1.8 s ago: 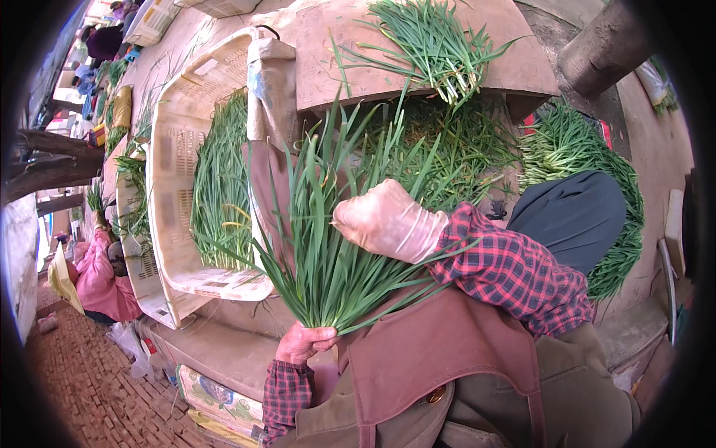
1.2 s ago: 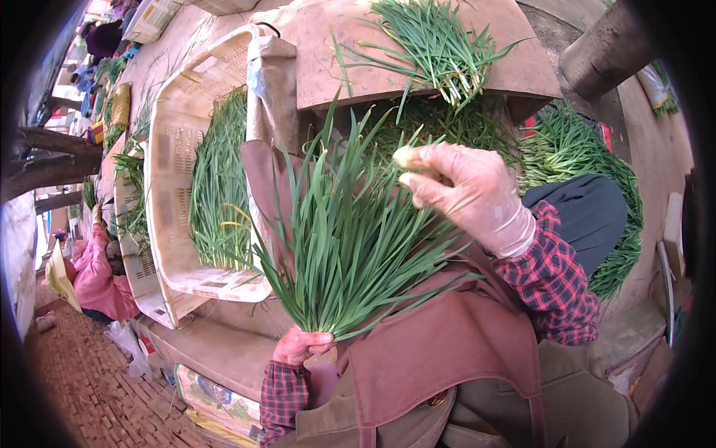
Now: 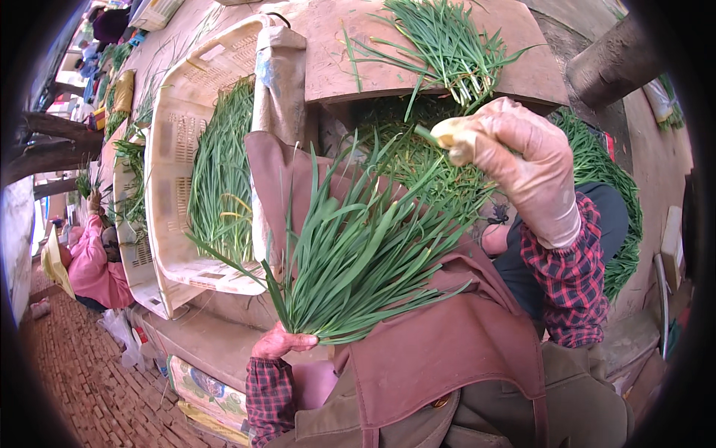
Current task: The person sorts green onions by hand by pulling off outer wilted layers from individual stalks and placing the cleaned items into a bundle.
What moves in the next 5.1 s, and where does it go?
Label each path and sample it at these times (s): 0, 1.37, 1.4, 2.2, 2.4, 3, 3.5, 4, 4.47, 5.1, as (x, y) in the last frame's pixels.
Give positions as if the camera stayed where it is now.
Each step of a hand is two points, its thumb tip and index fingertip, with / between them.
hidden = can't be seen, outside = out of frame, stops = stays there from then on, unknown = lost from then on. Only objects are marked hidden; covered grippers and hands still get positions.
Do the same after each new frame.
bunch of green onions: (349, 263) (353, 263) (352, 262) (355, 267) (353, 268) (356, 266) (350, 263) (342, 278) (349, 264) (337, 260)
right hand: (455, 152)/(455, 131) (345, 144)/(347, 141) (335, 161)/(326, 142) (369, 131)/(341, 101) (350, 166)/(332, 153) (370, 156)/(357, 134) (395, 111)/(388, 107) (340, 232)/(342, 230) (418, 156)/(410, 159) (394, 152)/(389, 148)

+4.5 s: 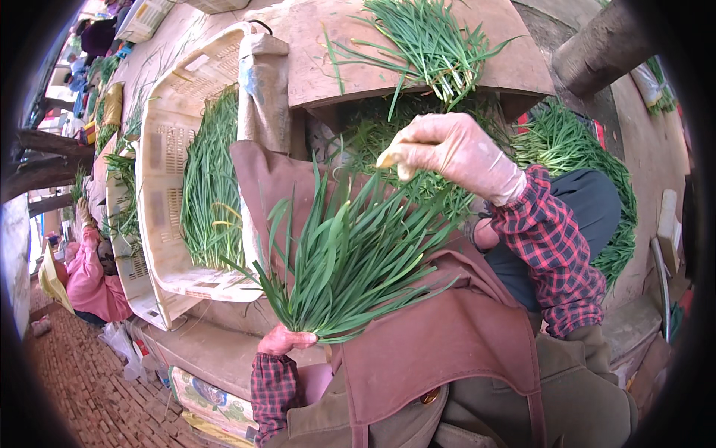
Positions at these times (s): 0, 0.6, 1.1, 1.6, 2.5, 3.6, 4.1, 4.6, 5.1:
bunch of green onions: (341, 267) (330, 263) (332, 265) (329, 267) (333, 260) (332, 265) (334, 260) (326, 271) (328, 270)
right hand: (398, 155)/(391, 159) (376, 153)/(371, 149) (387, 218)/(389, 188) (352, 238)/(354, 228) (365, 218)/(356, 198) (337, 207)/(322, 191) (364, 148)/(354, 140) (322, 210)/(338, 221) (325, 248)/(363, 223)

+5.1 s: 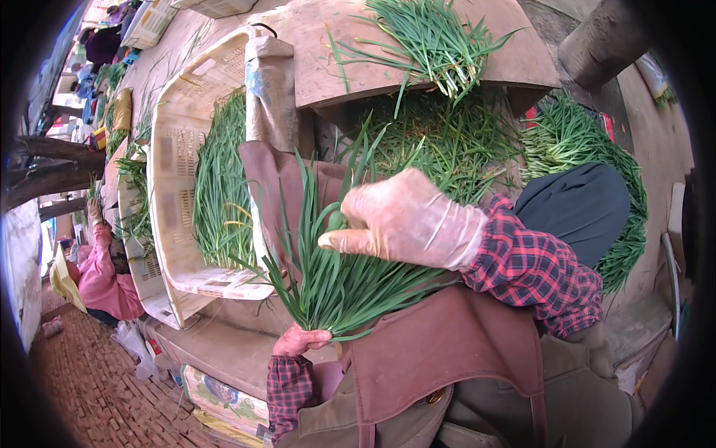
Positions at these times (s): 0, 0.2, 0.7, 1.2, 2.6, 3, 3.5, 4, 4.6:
right hand: (332, 245)/(369, 220) (360, 222)/(375, 249) (343, 238)/(377, 230) (387, 180)/(382, 172) (331, 187)/(351, 178) (387, 158)/(390, 153) (354, 230)/(359, 221) (382, 145)/(404, 136) (408, 121)/(415, 133)

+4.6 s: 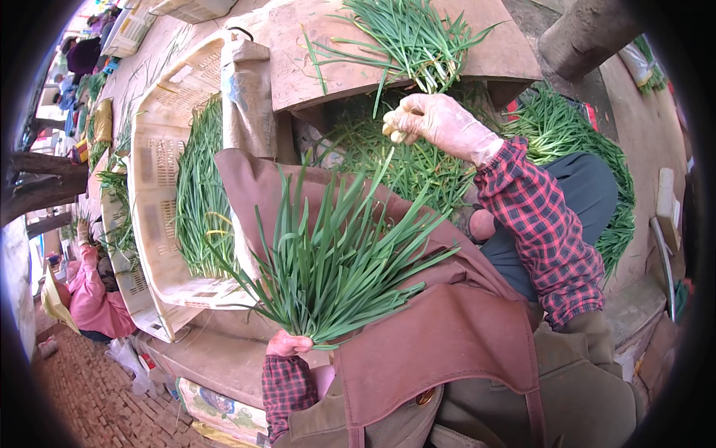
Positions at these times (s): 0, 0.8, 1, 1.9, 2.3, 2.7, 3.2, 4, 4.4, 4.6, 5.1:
bunch of green onions: (327, 267) (326, 266) (326, 266) (292, 222) (258, 198) (265, 169) (309, 209) (310, 213) (221, 166) (126, 154) (291, 187)
left hand: (308, 341)/(312, 330) (308, 341)/(310, 333) (308, 342)/(310, 333) (299, 314)/(304, 304) (278, 296)/(272, 285) (249, 248)/(219, 221) (270, 285)/(269, 257) (274, 283)/(272, 257) (226, 247)/(213, 231) (192, 213)/(197, 218) (332, 281)/(324, 268)
right hand: (387, 120)/(395, 132) (360, 185)/(364, 190) (373, 140)/(370, 144) (366, 193)/(365, 173) (374, 186)/(370, 175) (472, 92)/(458, 85) (471, 92)/(455, 75) (379, 158)/(373, 171) (449, 89)/(429, 96) (379, 176)/(368, 184) (333, 207)/(335, 201)

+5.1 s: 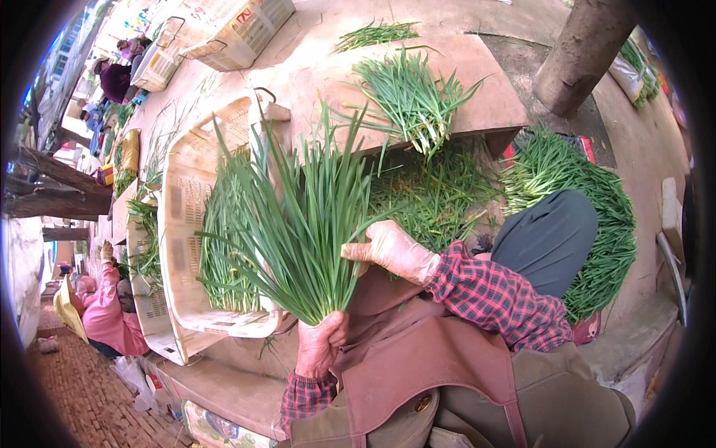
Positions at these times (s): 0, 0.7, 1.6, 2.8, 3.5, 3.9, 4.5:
bunch of green onions: (308, 235) (309, 284) (312, 291) (314, 293) (318, 292) (312, 298) (321, 295)
left hand: (339, 313)/(333, 303) (326, 361)/(320, 352) (321, 365)/(316, 359) (321, 366)/(313, 363) (320, 366)/(316, 355) stops
right hand: (341, 252)/(344, 248) (379, 235)/(376, 238) (363, 282)/(360, 272) (353, 276)/(355, 277) (386, 252)/(400, 263) (323, 257)/(333, 242) (362, 171)/(364, 180)

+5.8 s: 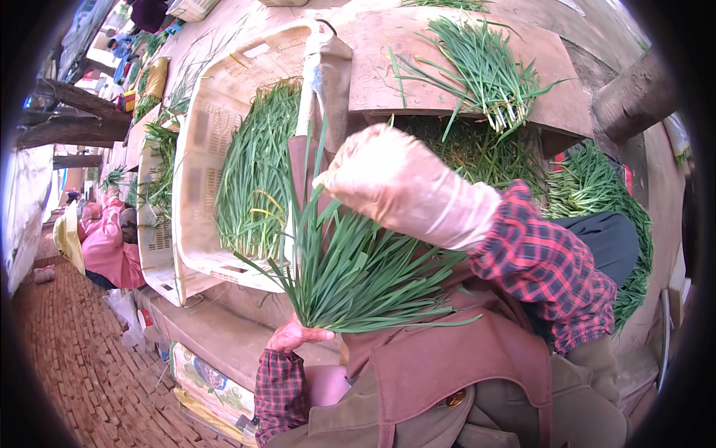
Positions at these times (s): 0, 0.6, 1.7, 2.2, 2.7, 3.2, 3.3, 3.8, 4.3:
bunch of green onions: (345, 271) (345, 269) (345, 268) (350, 257) (347, 258) (351, 257) (351, 257) (348, 253) (355, 253)
left hand: (332, 335)/(333, 310) (335, 336)/(334, 313) (341, 336)/(335, 318) (334, 336)/(335, 318) (326, 333)/(320, 330) (332, 335)/(334, 316) stops
right hand: (348, 186)/(347, 185) (353, 218)/(347, 193) (339, 204)/(321, 182) (468, 111)/(461, 110) (405, 188)/(411, 197) (478, 130)/(476, 137) (477, 129)/(472, 128) (370, 134)/(375, 152) (393, 124)/(391, 127)

